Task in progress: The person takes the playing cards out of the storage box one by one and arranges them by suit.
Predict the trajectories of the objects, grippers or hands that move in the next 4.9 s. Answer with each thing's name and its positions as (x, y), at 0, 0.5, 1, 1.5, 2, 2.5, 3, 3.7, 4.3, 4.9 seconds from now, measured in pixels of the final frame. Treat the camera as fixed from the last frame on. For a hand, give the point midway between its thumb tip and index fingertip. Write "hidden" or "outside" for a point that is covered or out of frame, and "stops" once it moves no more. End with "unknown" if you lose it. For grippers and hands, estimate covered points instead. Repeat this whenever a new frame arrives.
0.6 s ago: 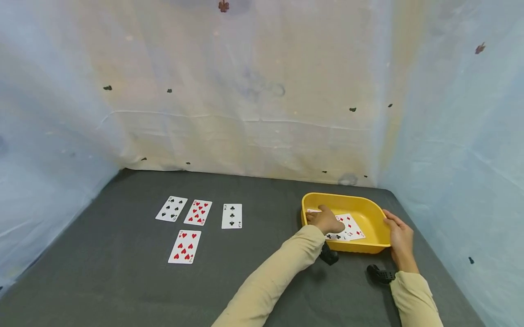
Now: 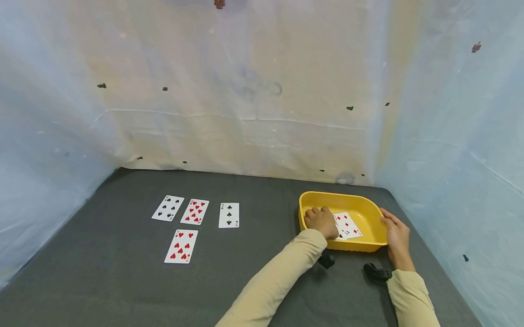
queen of diamonds card: hidden hidden hidden hidden hidden hidden (333, 207) (319, 200) (292, 194) (271, 202)
left hand: (327, 222) (324, 221) (325, 223) (330, 221) (332, 217) (331, 212) (328, 206) (313, 194) (284, 184) (261, 192)

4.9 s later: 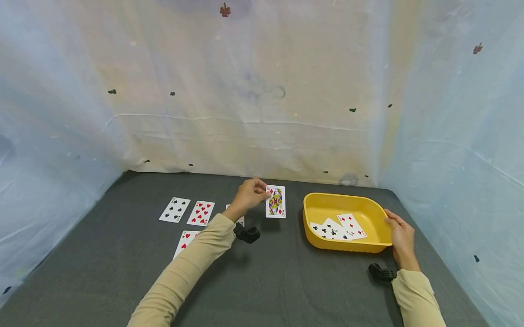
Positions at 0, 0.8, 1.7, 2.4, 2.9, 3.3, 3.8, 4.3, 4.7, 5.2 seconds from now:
queen of diamonds card: (276, 202) (267, 211) (265, 216) stops
left hand: (265, 193) (257, 204) (253, 210) (254, 210) (270, 203) (286, 202) (309, 208) (323, 214) (328, 220) (332, 227)

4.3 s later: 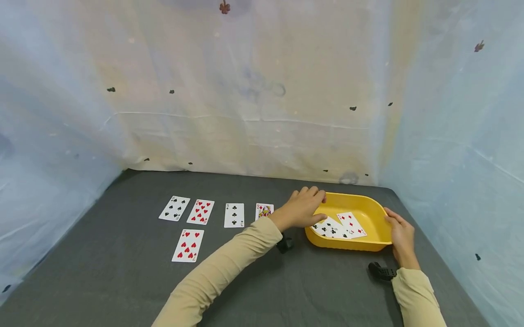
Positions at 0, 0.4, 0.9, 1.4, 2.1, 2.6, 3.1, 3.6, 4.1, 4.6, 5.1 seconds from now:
six of clubs card: (324, 230) (324, 230) (324, 230) (324, 230) (324, 230) (324, 230) (324, 230) (331, 228) (333, 225) (336, 225) (340, 220)
left hand: (323, 212) (328, 219) (332, 226) (331, 228) (329, 224) (326, 222) (327, 222) (327, 220) (330, 217) (333, 216) (337, 214)

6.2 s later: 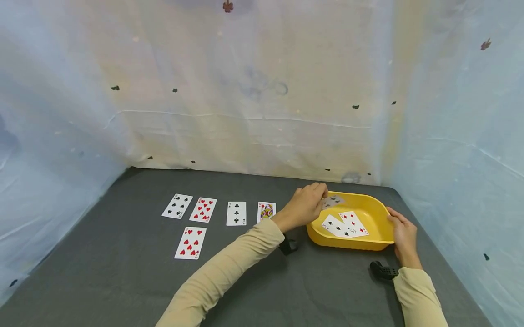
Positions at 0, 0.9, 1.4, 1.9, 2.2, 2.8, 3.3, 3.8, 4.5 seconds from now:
six of clubs card: (330, 202) (315, 203) (295, 200) (276, 200) (263, 205) (244, 217) (236, 230) (234, 241) (234, 243)
left hand: (322, 200) (304, 199) (283, 197) (264, 196) (250, 199) (232, 209) (224, 222) (223, 233) (222, 238)

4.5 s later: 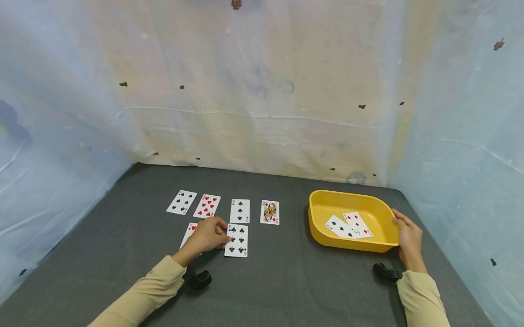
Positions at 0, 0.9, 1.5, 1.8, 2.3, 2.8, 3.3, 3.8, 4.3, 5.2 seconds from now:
left hand: (225, 236) (225, 237) (235, 228) (245, 222) (268, 211) (291, 202) (317, 201) (336, 205) (344, 210) (343, 221)

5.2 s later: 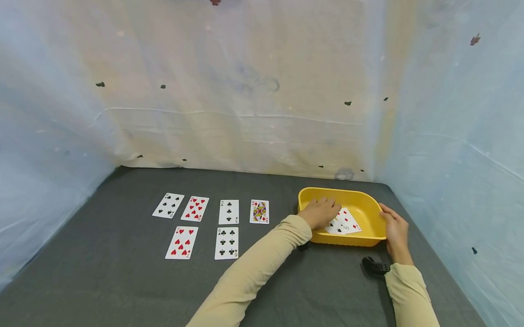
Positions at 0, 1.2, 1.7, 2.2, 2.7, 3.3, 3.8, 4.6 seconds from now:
three of spades card: (333, 225) (336, 224) (335, 223) (334, 217) (335, 212) (335, 206) (333, 198) (318, 188)
left hand: (332, 217) (332, 220) (330, 211) (329, 208) (327, 206) (327, 201) (323, 194) (308, 189)

